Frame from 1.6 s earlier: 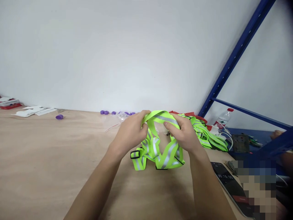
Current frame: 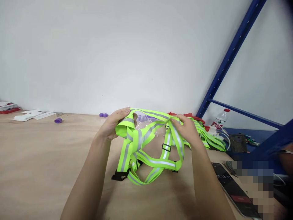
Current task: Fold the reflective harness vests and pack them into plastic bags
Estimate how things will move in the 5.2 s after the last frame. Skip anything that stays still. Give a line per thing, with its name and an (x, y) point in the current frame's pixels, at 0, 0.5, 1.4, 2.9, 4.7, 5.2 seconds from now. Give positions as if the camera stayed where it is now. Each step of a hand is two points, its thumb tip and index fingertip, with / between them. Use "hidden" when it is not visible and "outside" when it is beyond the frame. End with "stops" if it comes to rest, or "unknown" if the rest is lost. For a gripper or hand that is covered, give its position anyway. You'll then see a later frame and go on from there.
neon green reflective harness vest: (146, 141) (142, 148) (144, 141) (133, 127) (137, 174) (132, 180)
left hand: (133, 110)/(130, 117) (144, 109)/(138, 118) (127, 106)/(123, 113) (88, 98)/(73, 84) (47, 125)/(47, 134) (52, 139)/(49, 146)
right hand: (171, 119)/(171, 121) (142, 136)/(145, 124) (166, 122)/(163, 126) (188, 120)/(185, 115) (264, 165)/(261, 165) (254, 179)/(249, 175)

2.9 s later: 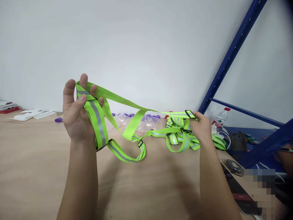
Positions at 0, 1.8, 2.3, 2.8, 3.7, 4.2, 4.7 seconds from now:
neon green reflective harness vest: (134, 126) (139, 173) (134, 179) (128, 163) (127, 142) (124, 150) (117, 150)
left hand: (89, 97)/(74, 83) (47, 125)/(48, 133) (53, 139)/(50, 145) (57, 130)/(51, 136) (68, 112)/(65, 116) (60, 105)/(54, 105) (77, 89)/(82, 85)
right hand: (189, 119)/(185, 114) (265, 163)/(262, 164) (255, 177)/(249, 174) (228, 165)/(231, 163) (216, 145)/(222, 146) (228, 155)/(219, 153) (218, 150)/(207, 146)

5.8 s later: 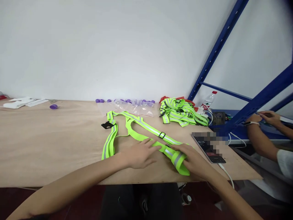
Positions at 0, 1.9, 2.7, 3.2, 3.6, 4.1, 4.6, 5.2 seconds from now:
neon green reflective harness vest: (135, 133) (140, 126) (150, 136) (149, 135) (149, 133) (148, 131) (152, 129) (140, 120)
right hand: (184, 157)/(171, 147) (171, 153)/(165, 153) (182, 141)/(176, 132) (174, 133)/(171, 124) (163, 135)/(174, 122) (182, 137)/(181, 134) (180, 140)/(183, 134) (153, 142)/(148, 126)

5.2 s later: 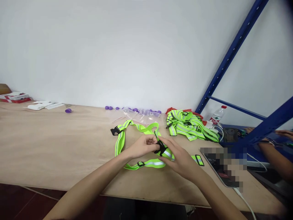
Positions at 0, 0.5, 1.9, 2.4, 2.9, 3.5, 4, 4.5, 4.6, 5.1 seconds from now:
neon green reflective harness vest: (149, 131) (150, 131) (156, 140) (159, 142) (155, 131) (130, 114) (144, 134) (148, 135) (148, 135) (146, 137)
left hand: (162, 148)/(155, 147) (163, 145)/(156, 146) (137, 133)/(137, 128) (113, 112)/(109, 116) (94, 70)/(96, 74) (145, 52)/(145, 54) (185, 167)/(185, 164) (175, 160)/(185, 156) (156, 150)/(161, 146) (134, 151)/(137, 141)
right hand: (161, 154)/(156, 137) (164, 159)/(158, 140) (173, 152)/(169, 151) (202, 119)/(201, 117) (265, 82)/(272, 88) (163, 101)/(166, 100) unknown

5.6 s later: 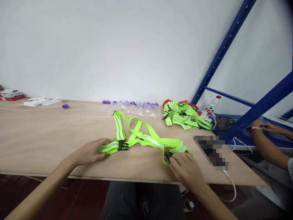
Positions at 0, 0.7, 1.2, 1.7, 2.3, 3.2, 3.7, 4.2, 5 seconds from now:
neon green reflective harness vest: (141, 136) (139, 133) (142, 138) (143, 136) (146, 134) (144, 133) (147, 134) (147, 133) (146, 129)
left hand: (107, 152)/(113, 143) (153, 161)/(152, 148) (149, 161)/(142, 158) (168, 164)/(173, 157) (154, 156)/(165, 155) (175, 144)/(180, 143) (179, 162)/(186, 155) (182, 176)/(184, 162) (181, 176)/(185, 161)
right hand: (173, 159)/(172, 161) (164, 158)/(163, 158) (188, 124)/(186, 127) (185, 131)/(183, 129) (209, 144)/(213, 144) (197, 135)/(197, 135) (193, 145)/(193, 144) (183, 152)/(183, 139) (196, 131)/(197, 132)

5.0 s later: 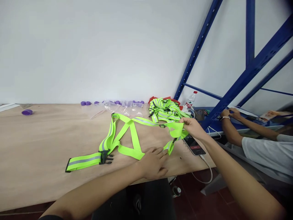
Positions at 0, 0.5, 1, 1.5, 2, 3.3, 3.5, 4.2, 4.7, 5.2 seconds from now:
left hand: (169, 171)/(171, 156) (168, 171)/(171, 156) (167, 170)/(171, 159) (158, 165)/(156, 156) (149, 162)/(150, 156) (133, 160)/(135, 150) (133, 160)/(136, 151) (132, 162)/(136, 153) (97, 165)/(100, 156) (101, 160)/(103, 148)
right hand: (179, 126)/(180, 126) (169, 119)/(171, 117) (167, 149)/(167, 146) (169, 151)/(171, 150) (166, 156)/(165, 149) (153, 162)/(150, 151) (158, 159)/(155, 149) (164, 164)/(158, 147) (145, 162)/(149, 160) (145, 159)/(143, 151)

